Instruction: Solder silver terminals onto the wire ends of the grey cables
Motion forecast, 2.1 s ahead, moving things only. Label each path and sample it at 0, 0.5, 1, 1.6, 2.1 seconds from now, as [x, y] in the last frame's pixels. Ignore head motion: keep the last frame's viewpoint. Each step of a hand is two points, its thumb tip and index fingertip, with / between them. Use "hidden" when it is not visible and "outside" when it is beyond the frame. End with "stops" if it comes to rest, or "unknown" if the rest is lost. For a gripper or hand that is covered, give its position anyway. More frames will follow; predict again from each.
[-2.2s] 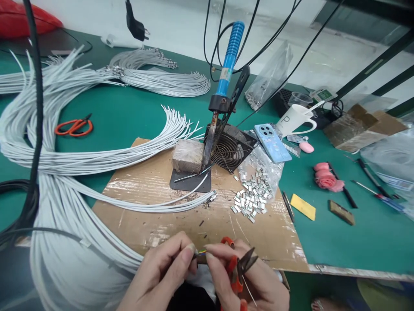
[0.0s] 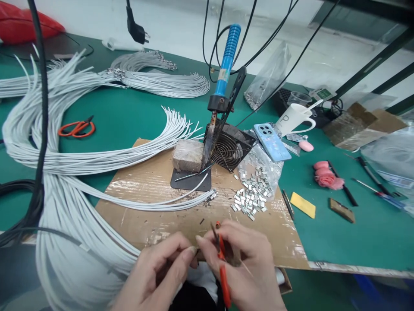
orange-handled scissors: [222, 255] [230, 244] [311, 214] [321, 206] [321, 206]
black cable with stripped wire ends: [195, 251] [202, 240] [192, 221] [183, 204] [185, 204]
thin solder wire: [247, 270] [250, 264] [259, 263] [268, 263] [252, 252]
left hand: [192, 248]/[188, 280] [203, 237]/[187, 269] [197, 217]/[200, 238] [189, 199]/[178, 221] [186, 201]/[184, 209]
right hand: [197, 244]/[205, 259] [202, 230]/[214, 256] [294, 210]/[294, 213] [225, 239]/[221, 234] [220, 225]/[219, 229]

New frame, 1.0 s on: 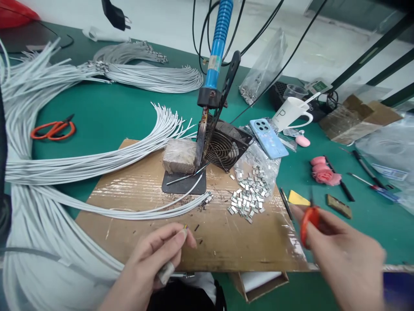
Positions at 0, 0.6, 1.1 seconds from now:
orange-handled scissors: [311, 216] [321, 208] [321, 208]
black cable with stripped wire ends: [184, 231] [173, 213] [176, 213]
thin solder wire: [258, 278] [267, 274] [250, 262]
left hand: [189, 227]/[194, 249] [179, 208]/[168, 232] [176, 210]/[176, 216]
right hand: [293, 210]/[292, 212] [221, 248]/[217, 243] [215, 231]/[214, 237]

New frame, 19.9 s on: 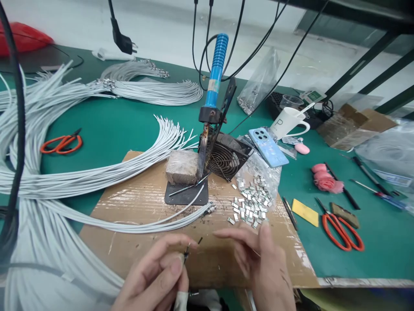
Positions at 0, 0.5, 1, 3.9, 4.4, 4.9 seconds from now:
black cable with stripped wire ends: hidden [172, 213] [164, 206] hidden hidden [186, 206]
thin solder wire: [257, 253] [250, 246] [244, 241] [252, 222] [246, 220] [252, 219]
right hand: [260, 218]/[217, 233] [233, 231]/[200, 279] [218, 210]/[213, 205] [214, 210]/[218, 212] [209, 205]/[211, 214] [217, 203]/[219, 212]

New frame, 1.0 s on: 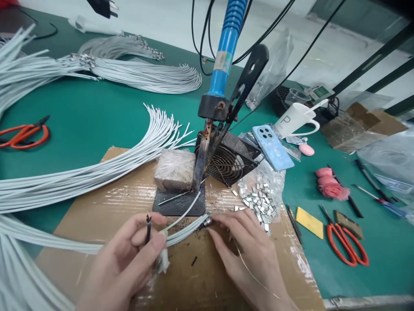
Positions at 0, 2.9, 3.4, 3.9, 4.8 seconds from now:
black cable with stripped wire ends: [149, 230] hidden hidden [179, 229] [179, 226]
short black cable stub with silver connector: [207, 222] [211, 234] [202, 235] [211, 233] [198, 242]
thin solder wire: [250, 271] [262, 253] [255, 249] [264, 250] [253, 254]
right hand: [217, 227]/[211, 221] [215, 234]/[219, 233] [208, 228]/[210, 236] [219, 226]/[220, 233] [204, 233]/[208, 242]

